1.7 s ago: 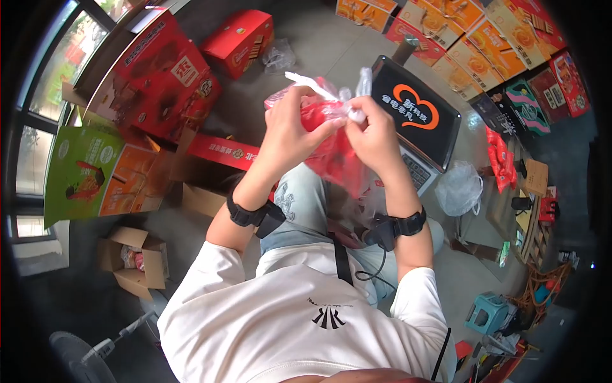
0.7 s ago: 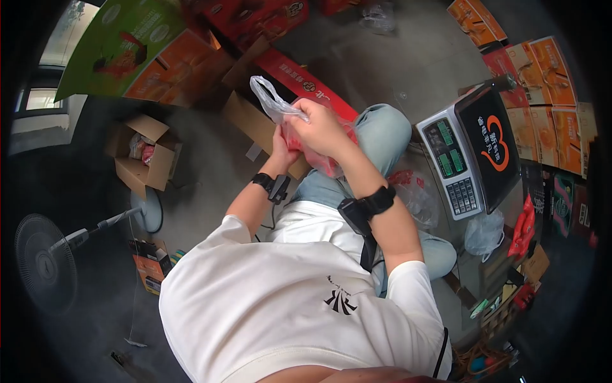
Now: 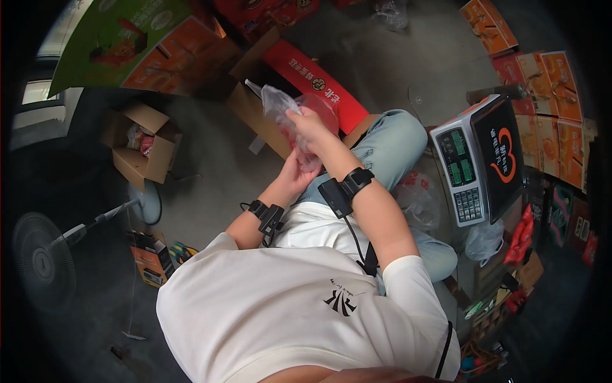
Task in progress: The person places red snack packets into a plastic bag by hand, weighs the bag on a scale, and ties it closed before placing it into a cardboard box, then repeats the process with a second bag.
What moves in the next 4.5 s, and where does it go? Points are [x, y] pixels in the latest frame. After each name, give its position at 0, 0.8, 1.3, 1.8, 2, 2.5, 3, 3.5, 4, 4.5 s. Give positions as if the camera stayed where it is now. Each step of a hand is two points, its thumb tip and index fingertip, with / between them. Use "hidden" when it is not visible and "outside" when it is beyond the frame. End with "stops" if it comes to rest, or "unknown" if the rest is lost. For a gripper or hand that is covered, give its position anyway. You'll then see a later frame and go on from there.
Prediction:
translucent plastic bag with red print: [301, 117] [293, 107] [289, 100] [290, 100] [291, 105] [280, 100] [297, 89] [305, 71] [367, 94] [467, 145]
left hand: [295, 143]/[312, 140] [316, 143]/[318, 147] [292, 122]/[298, 125] [277, 94]/[281, 96] [274, 89]/[278, 93] [271, 128]/[283, 133] [314, 118]/[322, 120] [297, 126]/[313, 134] [297, 97]/[309, 95] [462, 129]/[474, 128]
right hand: [289, 109]/[286, 110] [332, 134]/[331, 122] [315, 131]/[322, 123] [313, 138]/[315, 133] [306, 139]/[311, 134] [299, 138]/[306, 135] [322, 119]/[328, 120] [329, 89]/[335, 93] [409, 144]/[403, 139] [504, 213]/[505, 209]

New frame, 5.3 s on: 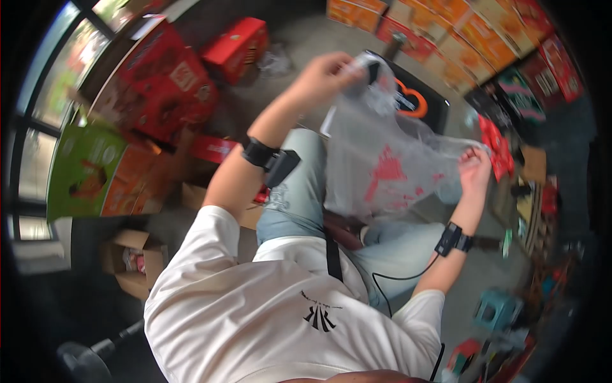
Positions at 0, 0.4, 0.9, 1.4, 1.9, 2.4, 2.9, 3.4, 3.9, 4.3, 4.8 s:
translucent plastic bag with red print: [387, 158] [410, 130] [445, 80] [428, 79] [434, 96] [439, 94] [421, 95] [403, 100] [420, 101] stops
left hand: [359, 76]/[357, 72] [370, 35]/[371, 38] [353, 60]/[351, 56] [361, 39]/[365, 37] [370, 74]/[367, 64] [381, 58]/[390, 59] [380, 80]/[370, 62] [379, 74]/[368, 62] [395, 82]/[383, 72] [388, 82]/[382, 77] [386, 84]/[383, 83]
right hand: [476, 150]/[474, 148] [502, 162]/[495, 152] [461, 137]/[458, 139] [468, 144]/[473, 127] [474, 141]/[479, 130] [485, 162]/[481, 160] [498, 132]/[512, 139] [505, 135]/[505, 145] [493, 153]/[498, 154] [497, 127]/[502, 131] [479, 123]/[480, 128]

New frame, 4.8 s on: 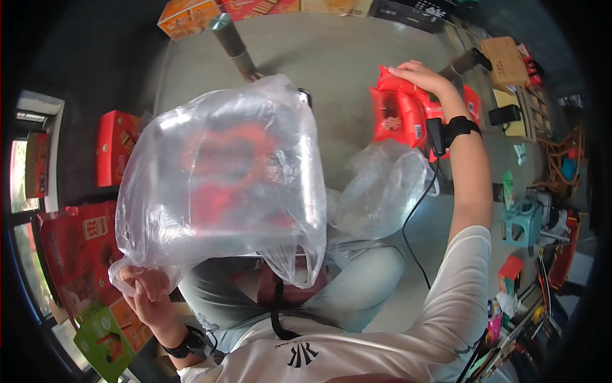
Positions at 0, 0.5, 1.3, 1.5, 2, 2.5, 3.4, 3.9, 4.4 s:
translucent plastic bag with red print: [225, 177] [219, 191] [170, 321] [160, 338] [136, 356] [134, 363] [145, 336] [124, 326] [124, 332]
bunch of red snack packets: [402, 107] [404, 108] [401, 95] [412, 148] [227, 288] [212, 187] [196, 241] [196, 241] hidden
bunch of red snack packets: [384, 117] [384, 117] [384, 117] [384, 117] [384, 117] [387, 111] [391, 101] [414, 146] [200, 203]
red snack packet: [471, 101] [475, 98] [473, 154] stops
left hand: [136, 282]/[137, 268] [144, 303]/[148, 297] [129, 320]/[144, 316] [124, 328]/[141, 321] [158, 369]/[162, 356] [110, 342]/[117, 339] [108, 331]/[119, 333] [118, 329]/[91, 305] [129, 331]/[105, 312]
right hand: [395, 70]/[404, 70] [469, 104]/[490, 104] [394, 120]/[413, 111] [362, 240]/[389, 173] [213, 349]/[199, 312] [222, 240]/[203, 203] [380, 123]/[400, 120] [403, 161]/[419, 133] [180, 239]/[195, 187]

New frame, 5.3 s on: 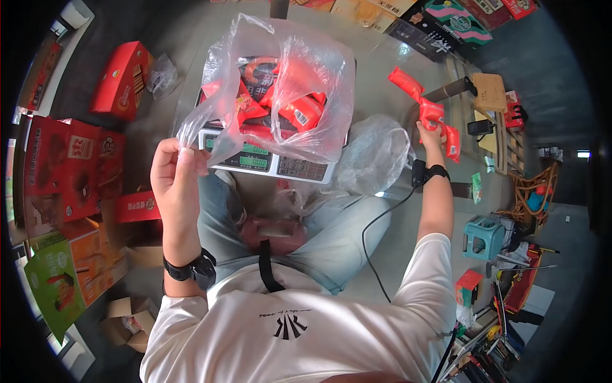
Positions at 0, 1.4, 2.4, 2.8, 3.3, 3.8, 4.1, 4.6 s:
translucent plastic bag with red print: [277, 91] [223, 138] [291, 92] [277, 113] [219, 140] [258, 109] [293, 94] [270, 99]
red snack packet: [452, 143] [452, 143] [442, 160] [412, 164] [252, 114] [267, 124] stops
left hand: [184, 148]/[192, 147] [146, 186]/[154, 184] [192, 165]/[201, 169] [188, 196]/[193, 189] [151, 218]/[157, 178] [126, 155]/[137, 104] [147, 139]/[160, 85] [205, 178]/[194, 164]
right hand: [419, 125]/[442, 124] [380, 162]/[374, 161] [429, 166]/[441, 171] [386, 176]/[411, 157] [270, 140]/[286, 96] [387, 120]/[402, 107] [417, 91]/[436, 90] [405, 96]/[424, 87]

